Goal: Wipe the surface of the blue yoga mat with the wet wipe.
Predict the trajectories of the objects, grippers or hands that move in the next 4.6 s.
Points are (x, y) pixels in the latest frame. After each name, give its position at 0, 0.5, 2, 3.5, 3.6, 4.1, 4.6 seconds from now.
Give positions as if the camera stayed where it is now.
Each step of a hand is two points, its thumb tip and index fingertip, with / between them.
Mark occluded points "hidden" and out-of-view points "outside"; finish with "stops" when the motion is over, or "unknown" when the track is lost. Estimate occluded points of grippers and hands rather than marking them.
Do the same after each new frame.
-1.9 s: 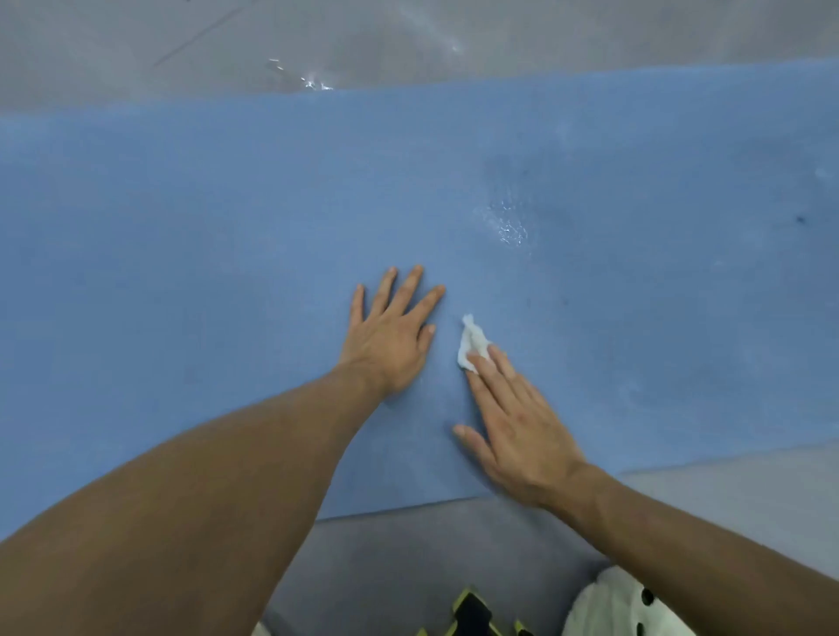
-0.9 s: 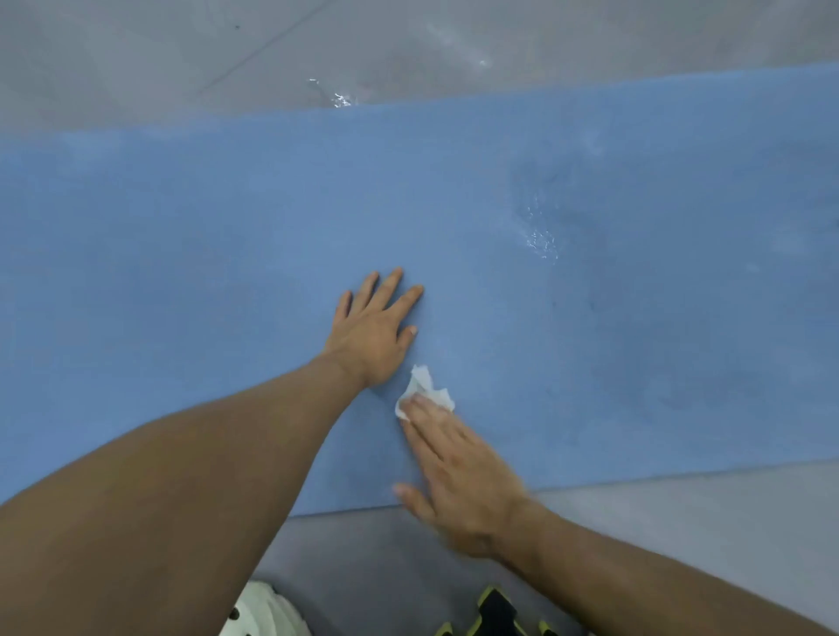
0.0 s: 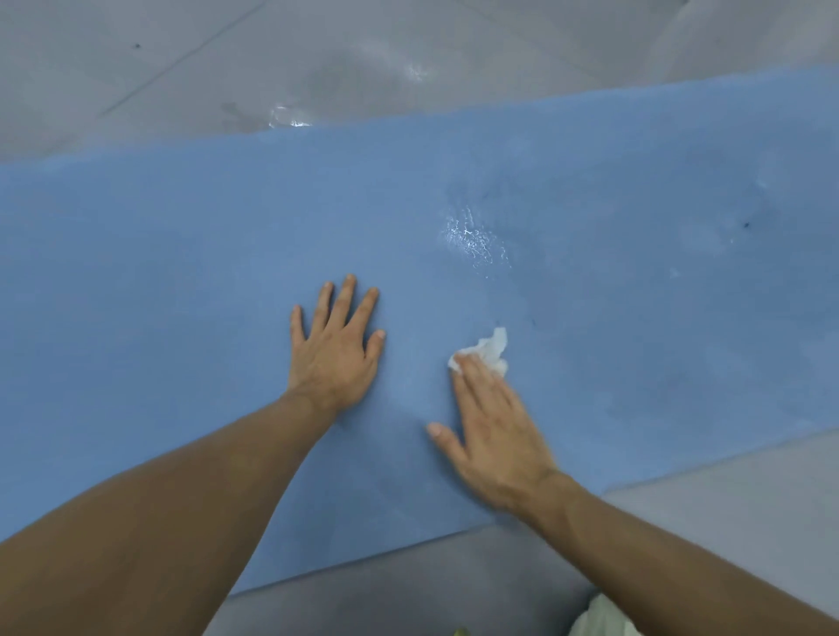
white wet wipe: (484, 354) (525, 289) (459, 222) (528, 158) (509, 159) (490, 149) (401, 153)
left hand: (375, 326)/(366, 285) (386, 293)/(377, 254) (388, 297)/(380, 256) stops
right hand: (435, 418)/(461, 365) (509, 304)/(542, 272) (439, 249)/(446, 215) (492, 176)/(526, 152) (472, 178)/(509, 153) (471, 172)/(486, 145) (367, 186)/(387, 150)

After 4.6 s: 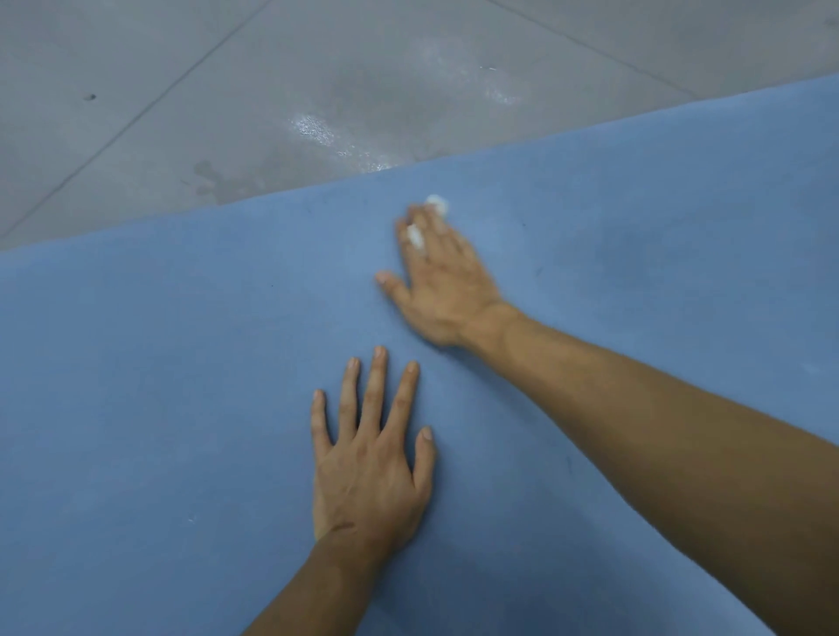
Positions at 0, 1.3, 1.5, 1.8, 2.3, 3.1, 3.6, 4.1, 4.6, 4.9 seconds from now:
white wet wipe: (425, 223) (565, 232) (564, 227) (441, 358) (578, 244) (548, 234) (533, 241) (541, 233) (513, 250) (379, 357)
left hand: (418, 430)/(403, 368) (417, 430)/(402, 368) (417, 429)/(402, 368) (417, 429)/(403, 367) (418, 430)/(403, 368) (418, 430)/(403, 367) (420, 426)/(402, 367) (362, 349)/(344, 301) (314, 313)/(300, 263) (314, 311)/(298, 261)
right hand: (382, 272)/(406, 216) (546, 275)/(558, 215) (529, 270)/(556, 218) (457, 421)/(435, 360) (547, 290)/(571, 235) (533, 265)/(557, 221) (521, 260)/(524, 224) (537, 251)/(546, 210) (481, 290)/(502, 239) (375, 418)/(360, 358)

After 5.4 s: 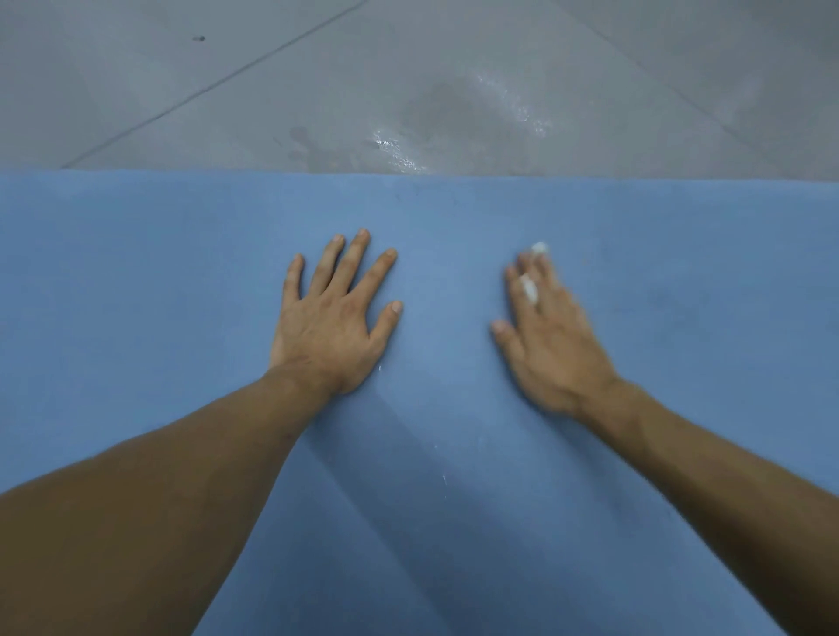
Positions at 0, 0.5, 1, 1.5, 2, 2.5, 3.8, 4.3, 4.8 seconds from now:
white wet wipe: (532, 273) (448, 393) (471, 370) (447, 421) (461, 348) (449, 382) (309, 391) (469, 298) (277, 343)
left hand: (390, 299)/(384, 245) (391, 299)/(385, 244) (392, 299)/(384, 244) (393, 299)/(383, 244) (392, 299)/(384, 244) (392, 299)/(382, 242) (350, 283)/(369, 260) (287, 393)/(300, 349) (186, 565)/(201, 459)
right hand: (498, 322)/(517, 270) (455, 446)/(438, 381) (462, 435)/(459, 366) (460, 453)/(442, 390) (447, 411)/(447, 348) (472, 430)/(446, 372) (276, 480)/(288, 398) (438, 337)/(476, 287) (270, 412)/(281, 333)

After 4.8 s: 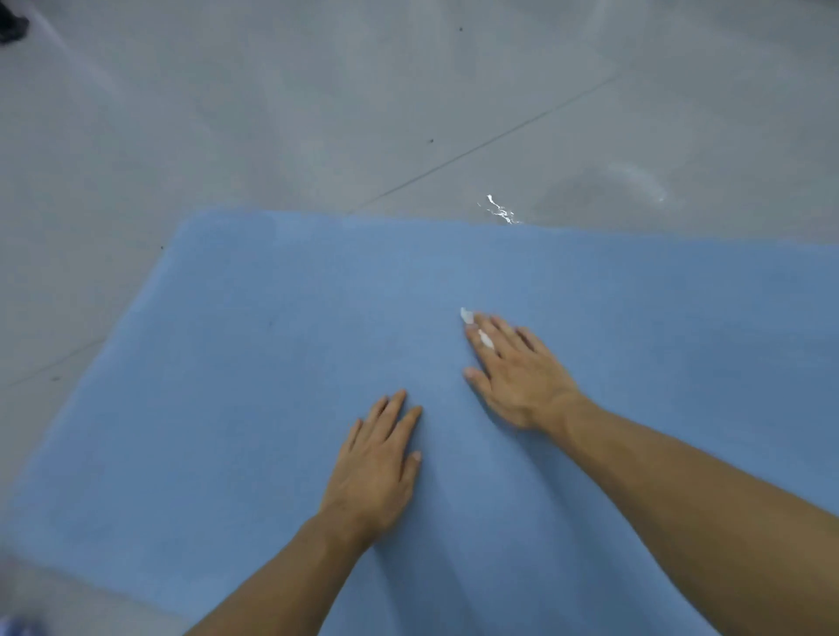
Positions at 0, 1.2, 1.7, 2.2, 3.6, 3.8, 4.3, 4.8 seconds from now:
white wet wipe: (477, 328) (417, 448) (507, 490) (570, 478) (536, 447) (490, 442) (405, 385) (480, 422)
left hand: (417, 450)/(415, 398) (407, 531)/(405, 457) (472, 470)/(483, 444) (577, 470)/(576, 467) (540, 440)/(518, 445) (496, 429)/(470, 415) (431, 441)/(418, 397) (481, 484)/(461, 425)
right hand: (472, 369)/(474, 326) (458, 527)/(408, 456) (520, 487)/(513, 454) (591, 468)/(575, 466) (564, 447)/(561, 443) (554, 449)/(549, 452) (591, 480)/(592, 447) (603, 508)/(609, 451)

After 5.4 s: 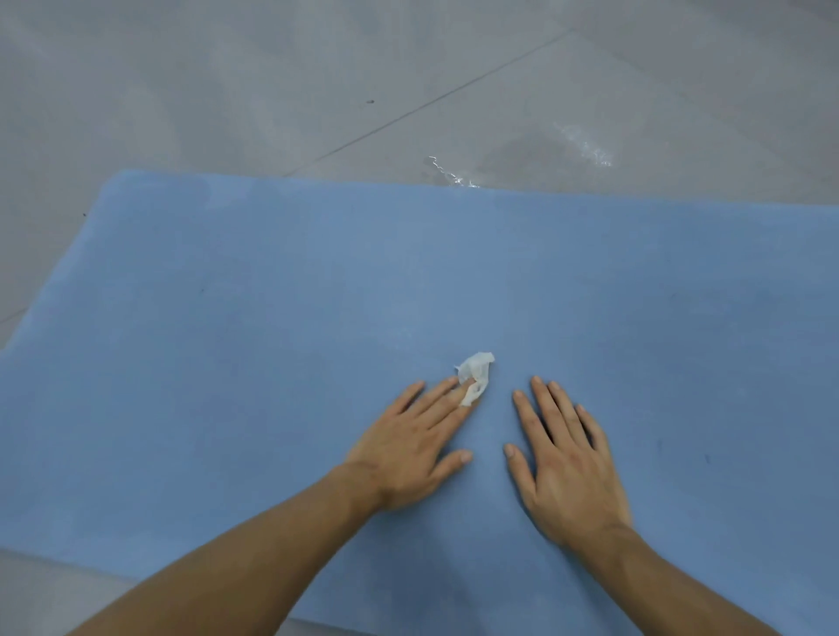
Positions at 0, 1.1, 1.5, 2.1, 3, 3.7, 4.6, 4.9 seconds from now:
white wet wipe: (473, 375) (405, 327) (514, 401) (412, 326) (428, 361) (372, 324) (389, 321) (511, 401)
left hand: (466, 450)/(468, 392) (396, 371)/(378, 325) (526, 499)/(518, 434) (414, 385)/(394, 336) (449, 450)/(435, 391) (381, 395)/(362, 345) (402, 394)/(382, 346) (501, 484)/(506, 424)
right hand: (516, 445)/(526, 394) (556, 497)/(567, 437) (557, 501)/(571, 436) stops

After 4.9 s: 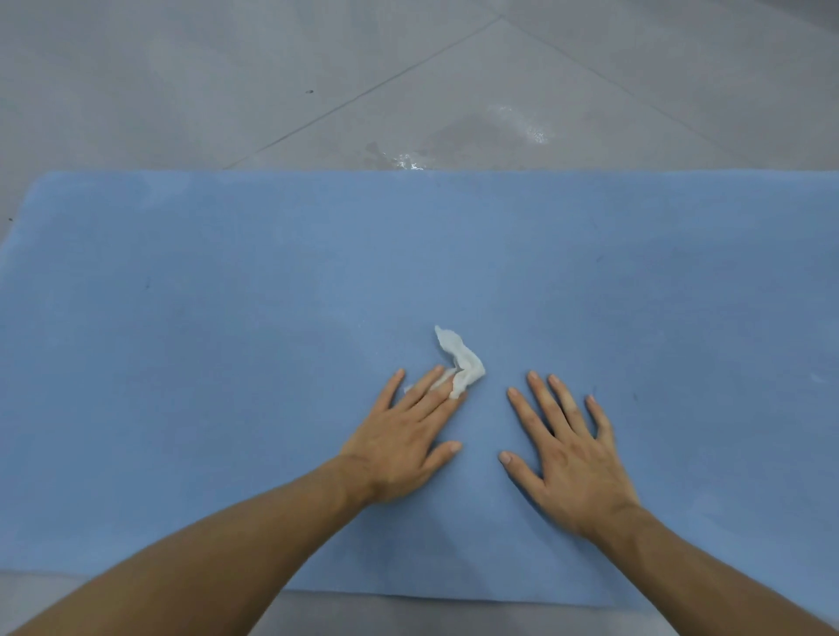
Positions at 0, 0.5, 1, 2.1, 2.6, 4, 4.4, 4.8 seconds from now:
white wet wipe: (459, 365) (332, 281) (452, 354) (280, 341) (452, 472) (291, 401) (477, 450) (352, 315)
left hand: (454, 441)/(457, 386) (335, 308)/(312, 295) (416, 412)/(413, 369) (258, 396)/(245, 350) (412, 566)/(423, 501) (292, 455)/(274, 407) (464, 510)/(467, 444) (351, 341)/(331, 306)
right hand: (508, 450)/(519, 389) (508, 450)/(519, 389) (508, 450)/(518, 390) (508, 449)/(518, 390) (508, 449)/(518, 391) (472, 487)/(469, 424) (517, 433)/(523, 384) (525, 428)/(535, 376)

